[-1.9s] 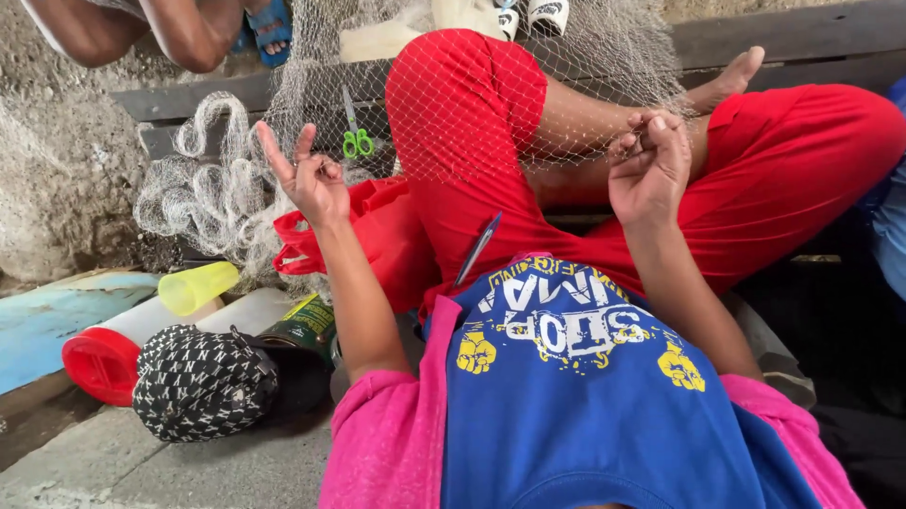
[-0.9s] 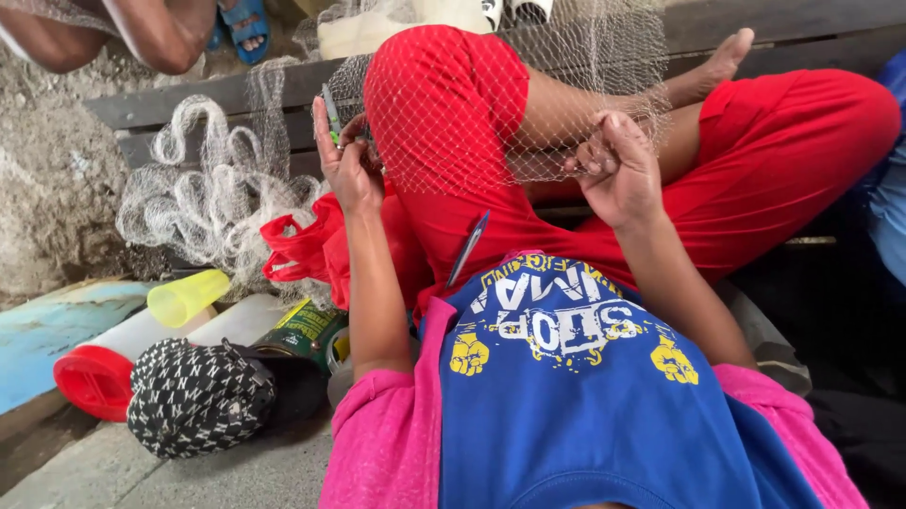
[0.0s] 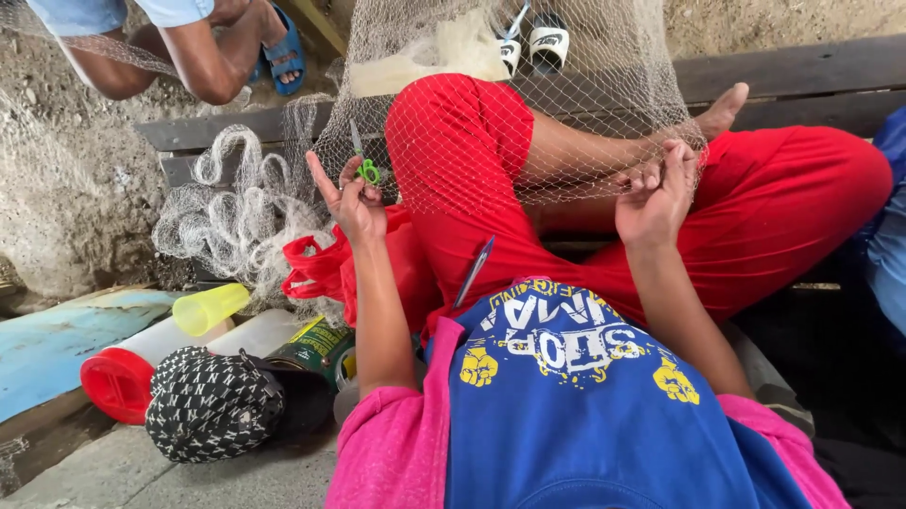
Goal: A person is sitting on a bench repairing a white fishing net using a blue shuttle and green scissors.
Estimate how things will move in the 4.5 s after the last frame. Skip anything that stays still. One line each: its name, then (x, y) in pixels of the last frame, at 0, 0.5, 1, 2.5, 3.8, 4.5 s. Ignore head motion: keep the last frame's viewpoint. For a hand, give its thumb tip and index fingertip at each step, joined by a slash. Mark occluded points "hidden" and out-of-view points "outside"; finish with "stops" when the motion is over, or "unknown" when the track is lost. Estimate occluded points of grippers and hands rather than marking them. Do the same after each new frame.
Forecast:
white fishing net: (507, 107) (506, 103) (527, 95) (486, 111) (521, 8) (473, 47)
left hand: (360, 178)/(307, 158) (366, 170)/(319, 145) (407, 198)/(423, 197) (349, 187)/(356, 198) (286, 154)/(291, 151) (303, 136)/(304, 143)
right hand: (680, 149)/(668, 147) (652, 150)/(639, 148) (574, 141)/(563, 143) (562, 137)/(545, 136) (747, 42)/(744, 55) (657, 83)/(590, 114)

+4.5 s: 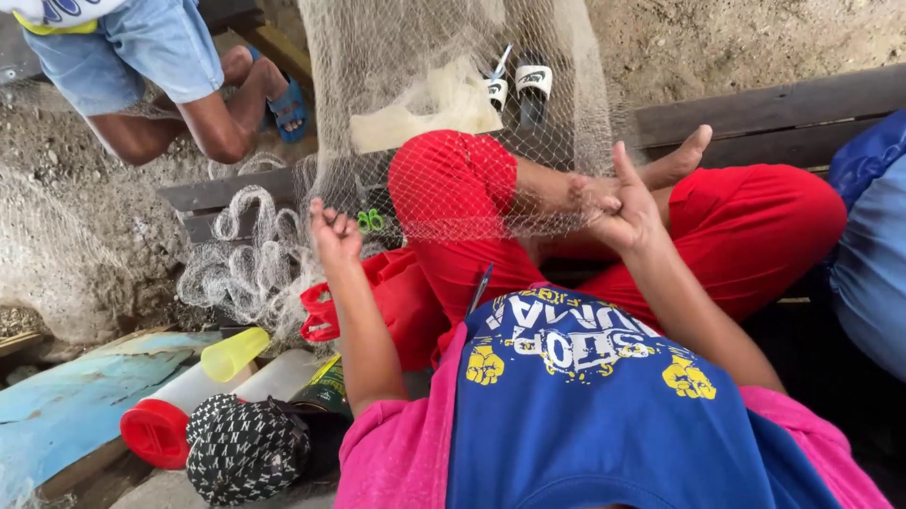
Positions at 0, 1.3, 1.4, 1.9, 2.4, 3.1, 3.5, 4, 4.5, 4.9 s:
white fishing net: (460, 120) (546, 88) (542, 75) (515, 73) (543, 58) (519, 69) (540, 60) (557, 73) (563, 76) (547, 107)
left hand: (315, 201)/(316, 208) (409, 191)/(412, 191) (410, 191)/(414, 192) (400, 161)/(406, 163) (369, 160)/(373, 164) (378, 170)/(378, 173) (377, 170)/(378, 172) (388, 172)/(389, 176) (396, 178)/(401, 184) (398, 179)/(401, 183)
right hand: (623, 145)/(567, 173) (638, 135)/(653, 141) (631, 114)/(642, 121) (541, 108)/(543, 95) (607, 54)/(615, 68) (566, 81)/(551, 104) (612, 23)/(559, 48) (595, 99)/(596, 90) (637, 141)/(623, 134) (530, 240)/(518, 193)

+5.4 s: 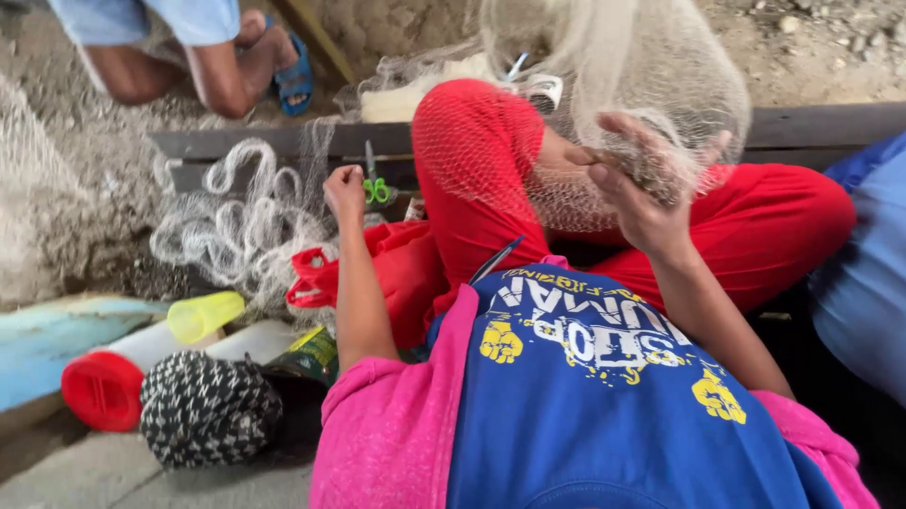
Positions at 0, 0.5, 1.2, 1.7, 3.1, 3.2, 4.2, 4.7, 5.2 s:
white fishing net: (602, 106) (599, 92) (632, 97) (651, 103) (667, 100) (669, 95) (652, 95) (649, 95) (646, 92)
green-handled scissors: (372, 178) (368, 175) (430, 169) (523, 176) (541, 172) (539, 174) (559, 174) (558, 174) (412, 155)
left hand: (357, 167)/(358, 168) (373, 192)/(365, 182) (438, 187)/(430, 148) (513, 184)/(522, 155) (529, 179)/(541, 151) (526, 182)/(541, 153) (551, 186)/(558, 153) (551, 188)/(559, 157) (422, 150)/(405, 126)
right hand: (589, 166)/(604, 108) (586, 146)/(599, 97) (611, 137)/(594, 119) (629, 151)/(645, 127) (653, 137)/(635, 106) (657, 133)/(635, 108) (631, 158)/(650, 123) (633, 159)/(655, 119) (641, 145)/(634, 123)

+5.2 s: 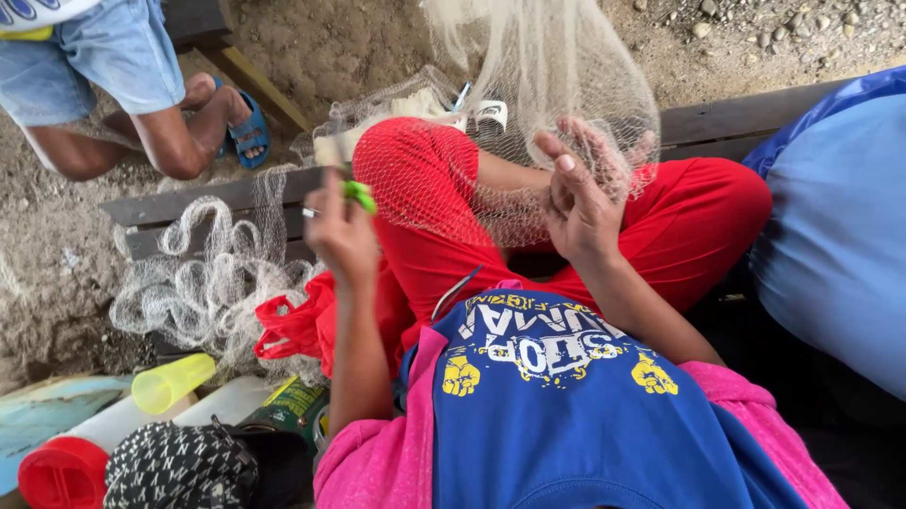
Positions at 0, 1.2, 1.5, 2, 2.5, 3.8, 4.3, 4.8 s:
white fishing net: (552, 110) (554, 124) (570, 107) (597, 78) (585, 73) (617, 141) (611, 134) (589, 142)
green-handled scissors: (354, 192) (318, 211) stops
blue netting shuttle: (456, 291) (464, 278) (464, 254) (578, 134) (596, 149) (668, 249) (646, 215) (678, 293)
left hand: (361, 186)/(339, 165) (458, 290)/(454, 289) (459, 265)/(469, 254) (542, 145)/(566, 132) (557, 150)/(577, 144) (616, 222)/(640, 219) (618, 206)/(634, 197) (705, 327)/(739, 331)
right hand: (557, 159)/(548, 139) (570, 161)/(575, 147) (603, 150)/(603, 142) (623, 145)/(617, 139) (598, 159)/(597, 149) (630, 213)/(632, 229) (600, 190)/(605, 196) (628, 172)/(620, 174)

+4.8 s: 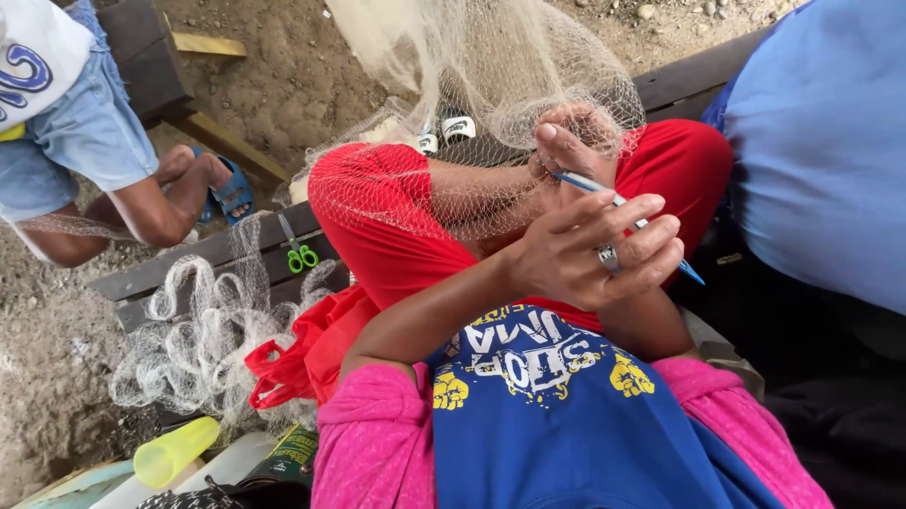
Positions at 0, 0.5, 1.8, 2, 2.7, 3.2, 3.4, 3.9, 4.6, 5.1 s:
white fishing net: (503, 92) (512, 84) (548, 89) (544, 88) (543, 90) (536, 92) (535, 92) (527, 91) (506, 90) (496, 81)
blue netting shuttle: (630, 226) (662, 244) (687, 298) (702, 309) (732, 345) (739, 363) (741, 365) (740, 366) (472, 153) (476, 155)
left hand: (655, 248)/(694, 245) (678, 275)/(715, 263) (732, 330)/(733, 320) (744, 341)/(745, 331) (783, 382)/(780, 371) (791, 405)/(787, 393) (794, 410)/(789, 396) (795, 408)/(790, 396) (452, 163)/(471, 143) (460, 164)/(473, 147)
right hand: (546, 111)/(545, 120) (558, 126)/(562, 121) (572, 134)/(576, 132) (558, 130)/(563, 129) (552, 117)/(558, 111) (549, 111)/(549, 108) (547, 116)/(549, 122) (541, 116)/(548, 132) (511, 147)/(519, 144) (504, 152)/(516, 145)

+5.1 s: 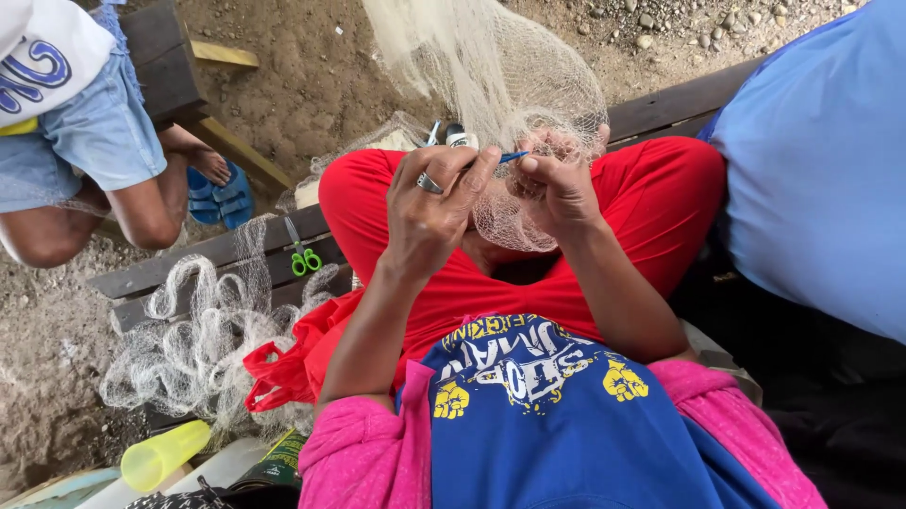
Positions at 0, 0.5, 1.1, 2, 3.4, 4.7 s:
white fishing net: (512, 96) (514, 87) (536, 78) (532, 70) (506, 101) (509, 122)
blue netting shuttle: (498, 160) (532, 143) (552, 124) (569, 121) (395, 332) (458, 228)
left hand: (483, 167)/(495, 152) (524, 150)/(537, 148) (549, 121)/(550, 114) (576, 133)/(581, 102) (401, 330)/(415, 323) (448, 242)/(461, 213)
right hand: (517, 163)/(529, 157) (520, 155)/(523, 151) (529, 132)/(546, 123) (585, 141)/(569, 126) (530, 155)/(544, 148) (527, 199)/(532, 194)

